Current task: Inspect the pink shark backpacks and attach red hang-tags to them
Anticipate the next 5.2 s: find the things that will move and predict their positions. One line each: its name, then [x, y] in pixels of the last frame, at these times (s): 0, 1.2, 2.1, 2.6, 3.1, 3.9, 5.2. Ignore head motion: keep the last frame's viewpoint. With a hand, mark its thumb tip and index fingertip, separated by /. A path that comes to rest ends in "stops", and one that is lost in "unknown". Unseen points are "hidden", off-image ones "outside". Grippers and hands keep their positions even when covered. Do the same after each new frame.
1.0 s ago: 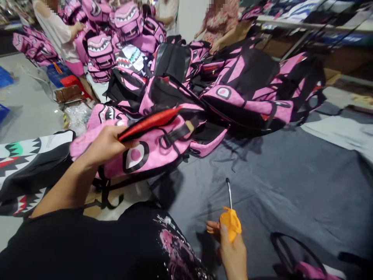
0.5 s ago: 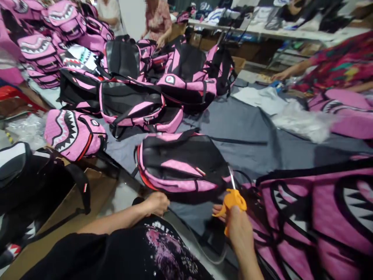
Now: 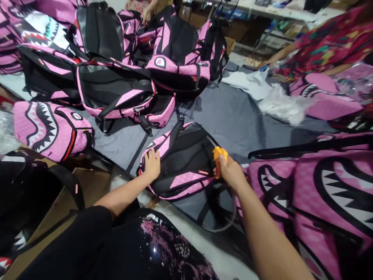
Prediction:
orange air blow gun: [219, 156] [214, 155] [242, 180] [252, 193] [168, 224] [178, 202] [157, 211]
pink shark backpack: [180, 162] [178, 160] [181, 158] [184, 160] [183, 161] [186, 157] [186, 157]
left hand: [160, 162]/[159, 150] [151, 157]/[155, 162] [178, 192]/[183, 182] [174, 187]/[184, 180] [152, 153]/[153, 154] [156, 147]/[163, 154] [169, 187]/[179, 182]
right hand: [216, 156]/[213, 161] [206, 158]/[207, 167] [231, 185]/[234, 197] [234, 200]/[234, 209] [166, 226]/[171, 230] [174, 205]/[179, 207] [153, 213]/[155, 214]

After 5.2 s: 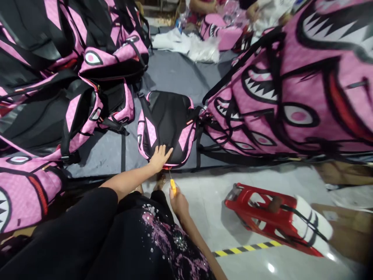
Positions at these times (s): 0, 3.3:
orange air blow gun: [173, 186] [177, 147]
pink shark backpack: [167, 128] [174, 118]
left hand: [171, 161]/[175, 152] [172, 108]/[161, 117]
right hand: [171, 190]/[173, 190] [178, 142]/[174, 151]

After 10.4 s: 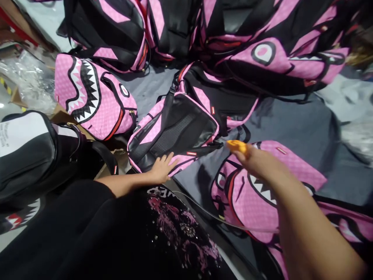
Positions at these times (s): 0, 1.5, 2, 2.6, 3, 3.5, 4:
orange air blow gun: [237, 147] [173, 185] [185, 191] [185, 213] [162, 215] [166, 208] [179, 228]
pink shark backpack: [174, 135] [177, 141] [178, 145] [187, 145] [187, 144] [181, 151] [194, 159]
left hand: [171, 178]/[178, 158] [142, 141]/[145, 141] [149, 142]/[162, 143] [160, 144]/[171, 153] [164, 146]/[174, 156] [168, 193]/[176, 176] [193, 184]/[206, 166]
right hand: [228, 157]/[232, 155] [172, 189]/[180, 182] [184, 199]/[188, 191] [181, 217]/[183, 213] [159, 221]/[160, 215] [167, 217]/[168, 212] [177, 233]/[178, 222]

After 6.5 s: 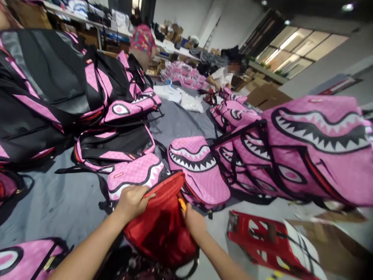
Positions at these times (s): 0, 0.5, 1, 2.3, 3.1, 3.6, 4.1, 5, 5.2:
orange air blow gun: [182, 205] [162, 217] hidden [210, 228] hidden hidden [202, 215] [155, 216] [140, 192]
pink shark backpack: [149, 204] [153, 204] [157, 203] [159, 204] [224, 173] [217, 162] stops
pink shark backpack: [114, 146] [114, 146] [114, 146] [114, 146] [114, 146] [124, 150] [147, 188] [151, 197] [146, 199]
left hand: [153, 190]/[148, 190] [163, 191]/[155, 191] [163, 190]/[157, 189] [178, 274]/[172, 246] [192, 195]/[175, 179] [136, 168]/[132, 154] [170, 208]/[163, 194] [106, 227]/[120, 228] [108, 225]/[118, 225]
right hand: [181, 208]/[183, 209] [171, 206]/[165, 222] unknown

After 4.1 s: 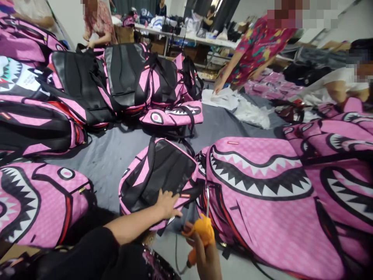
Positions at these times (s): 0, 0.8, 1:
orange air blow gun: [203, 231] [155, 204] [149, 176]
pink shark backpack: [159, 180] [160, 189] [156, 188]
left hand: [173, 210]/[171, 193] [117, 191]/[125, 198] [119, 191]/[125, 196]
right hand: [194, 232]/[189, 228] [153, 196]/[155, 194] [145, 185]/[149, 184]

